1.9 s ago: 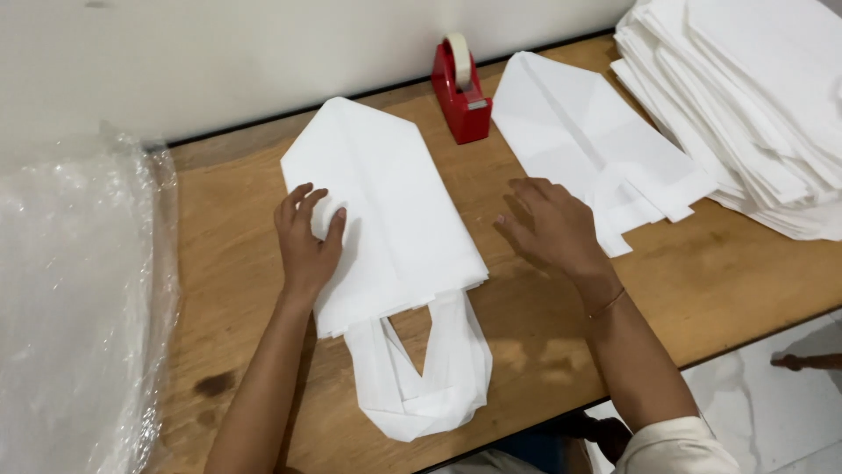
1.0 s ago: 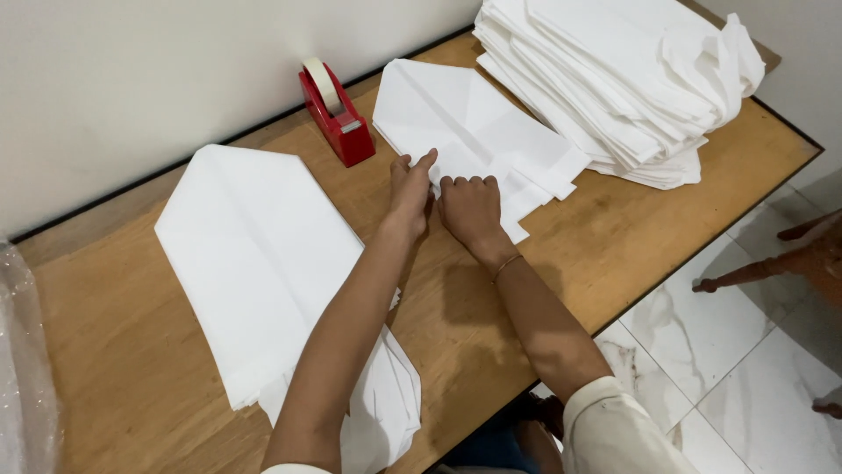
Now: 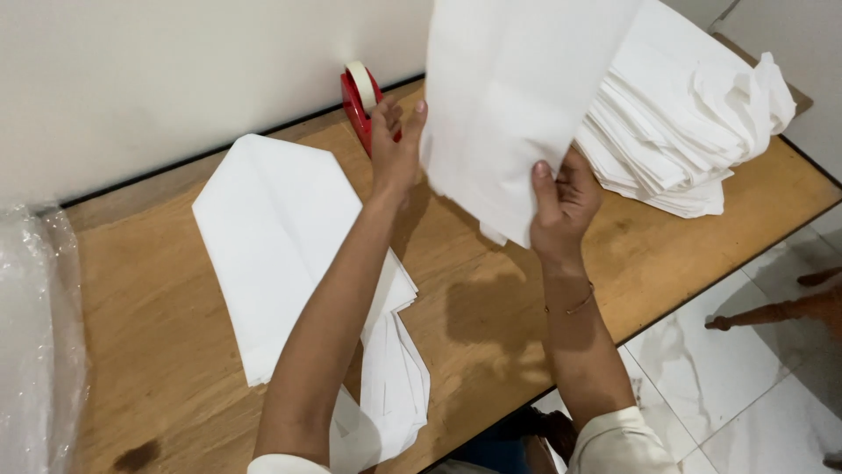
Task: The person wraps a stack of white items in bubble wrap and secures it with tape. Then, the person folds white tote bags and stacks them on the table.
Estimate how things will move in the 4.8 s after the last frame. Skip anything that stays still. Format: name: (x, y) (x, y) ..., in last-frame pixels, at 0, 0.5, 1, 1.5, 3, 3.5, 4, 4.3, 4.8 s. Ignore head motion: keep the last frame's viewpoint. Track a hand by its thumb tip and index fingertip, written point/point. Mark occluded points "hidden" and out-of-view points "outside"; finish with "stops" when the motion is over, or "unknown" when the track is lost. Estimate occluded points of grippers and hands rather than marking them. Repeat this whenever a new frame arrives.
white tote bag: (516, 99) (363, 151) (289, 246) (303, 245) (272, 219) stops
large pile of white tote bags: (684, 112) (684, 112) (684, 112) (684, 112) (684, 112) (662, 53) (635, 59) (623, 61) (572, 90)
left hand: (423, 104)/(393, 99) (272, 135)/(224, 88) (214, 256)/(178, 239) (223, 257)/(187, 246) (439, 174)/(420, 138) (615, 56)/(549, 85) (627, 71)/(549, 88) (608, 79)/(533, 94) (558, 107)/(486, 121)
right hand: (542, 164)/(552, 139) (553, 192)/(455, 165) (380, 311)/(362, 275) (381, 317)/(372, 310) (492, 193)/(495, 163) (681, 6)/outside (669, 33)/(687, 57) (648, 27)/(670, 57) (607, 60)/(627, 83)

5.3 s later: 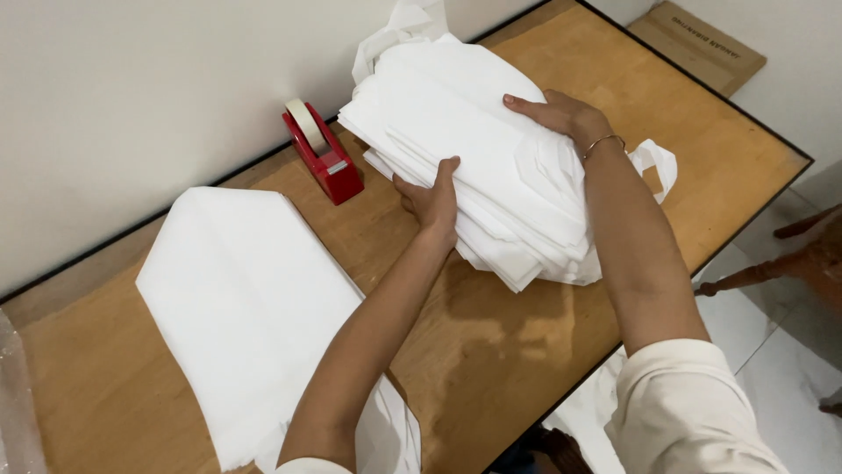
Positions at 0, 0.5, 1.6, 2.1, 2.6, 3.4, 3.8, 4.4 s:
large pile of white tote bags: (474, 151) (482, 150) (503, 155) stops
white tote bag: hidden hidden (496, 122) (359, 229) (141, 334) (235, 338) (232, 326) (247, 320)
left hand: (458, 157)/(399, 175) (440, 142)/(392, 164) (424, 179)/(368, 143) (209, 230)/(229, 204) outside (170, 347)/(136, 334) (177, 353)/(154, 335) (186, 350)/(163, 335)
right hand: (499, 99)/(535, 108) (529, 106)/(553, 82) (484, 161)/(487, 163) (469, 165)/(451, 155) (334, 382)/(305, 342) (347, 404)/(336, 372) (360, 383)/(334, 381) (332, 337)/(333, 297)

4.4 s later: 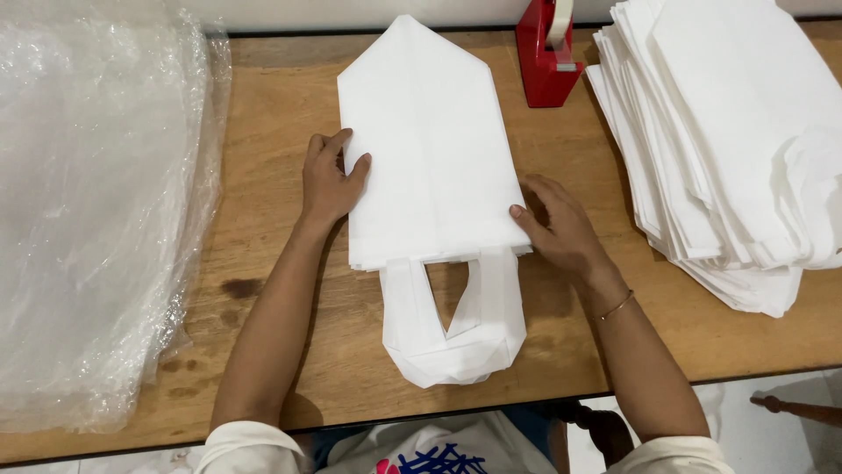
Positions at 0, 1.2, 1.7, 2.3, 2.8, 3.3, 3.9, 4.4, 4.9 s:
left hand: (363, 157)/(347, 134) (368, 158)/(350, 134) (366, 151)/(348, 129) (369, 148)/(348, 124) (385, 192)/(360, 131) (381, 284)/(378, 215) (381, 275)/(375, 220) (370, 274)/(373, 222) (372, 282)/(348, 201)
right hand: (506, 211)/(514, 180) (504, 216)/(513, 182) (503, 211)/(511, 181) (504, 216)/(511, 183) (512, 250)/(513, 185) (515, 260)/(505, 202) (512, 256)/(502, 201) (513, 258)/(502, 201) (503, 245)/(505, 177)

